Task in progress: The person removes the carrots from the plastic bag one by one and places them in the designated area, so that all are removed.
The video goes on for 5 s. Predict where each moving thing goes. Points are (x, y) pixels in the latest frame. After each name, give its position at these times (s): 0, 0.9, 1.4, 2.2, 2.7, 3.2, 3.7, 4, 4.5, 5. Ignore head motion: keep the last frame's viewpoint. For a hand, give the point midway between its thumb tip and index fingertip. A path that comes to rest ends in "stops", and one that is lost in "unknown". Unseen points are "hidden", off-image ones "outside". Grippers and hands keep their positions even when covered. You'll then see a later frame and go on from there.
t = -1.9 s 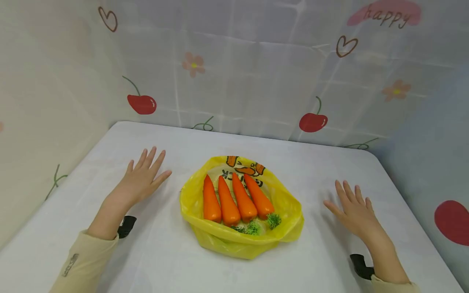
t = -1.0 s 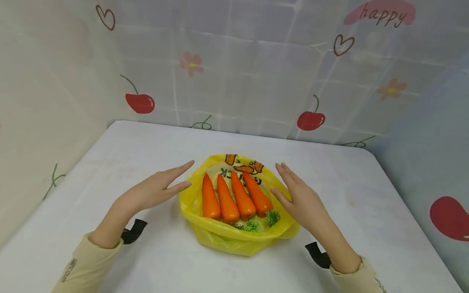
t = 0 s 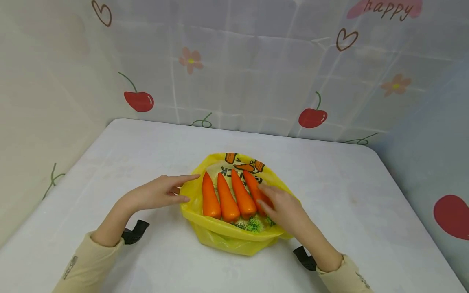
orange toy carrot: (256, 192) (257, 192) (258, 192) (256, 189) (256, 182) (270, 168) (295, 157) (295, 160) (293, 166) (291, 167)
right hand: (259, 194) (259, 199) (261, 196) (261, 193) (262, 186) (277, 174) (301, 162) (300, 164) (298, 169) (296, 170)

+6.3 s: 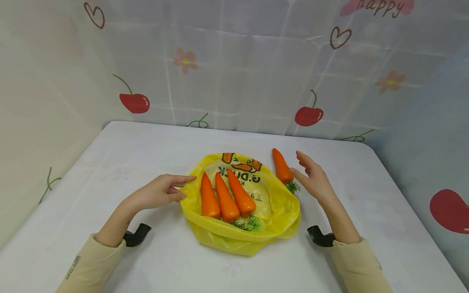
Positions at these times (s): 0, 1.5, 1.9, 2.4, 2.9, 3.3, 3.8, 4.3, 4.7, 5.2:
orange toy carrot: (242, 195) (242, 195) (241, 194) (241, 194) (241, 193) (240, 195) (238, 194) (236, 191) (252, 175) (282, 157)
right hand: (295, 160) (249, 193) (245, 197) (243, 198) (243, 198) (242, 198) (242, 196) (245, 192) (261, 178) (289, 160)

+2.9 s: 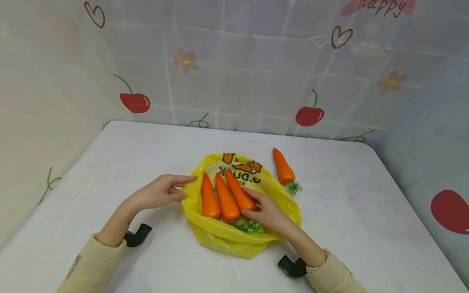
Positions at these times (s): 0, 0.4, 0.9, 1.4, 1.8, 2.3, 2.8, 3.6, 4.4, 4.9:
orange toy carrot: (241, 194) (240, 195) (239, 195) (237, 191) (252, 175) (283, 158) (297, 157) (302, 163) (298, 167) (298, 167)
right hand: (243, 199) (243, 198) (242, 196) (245, 192) (261, 178) (290, 161) (303, 159) (308, 164) (304, 168) (302, 170)

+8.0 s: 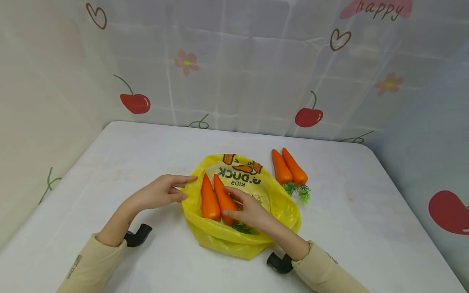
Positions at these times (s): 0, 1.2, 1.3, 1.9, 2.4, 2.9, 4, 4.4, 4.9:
orange toy carrot: (226, 201) (226, 200) (226, 200) (225, 198) (224, 197) (224, 195) (236, 184) (245, 178) (260, 174)
right hand: (225, 199) (224, 202) (224, 202) (225, 198) (226, 196) (227, 193) (240, 183) (250, 178) (267, 174)

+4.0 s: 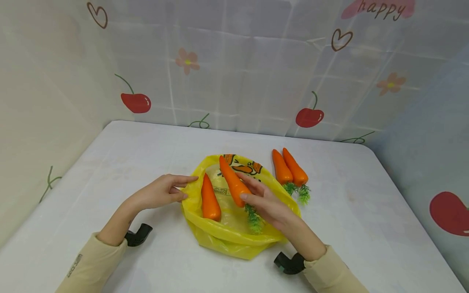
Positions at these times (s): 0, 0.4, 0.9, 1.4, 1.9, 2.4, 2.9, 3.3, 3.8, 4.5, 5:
orange toy carrot: (235, 184) (244, 178) (260, 174) (296, 163) (313, 159) (315, 162) (312, 166) (311, 167) stops
right hand: (240, 183) (249, 179) (266, 175) (302, 161) (318, 158) (321, 160) (316, 165) (315, 167) unknown

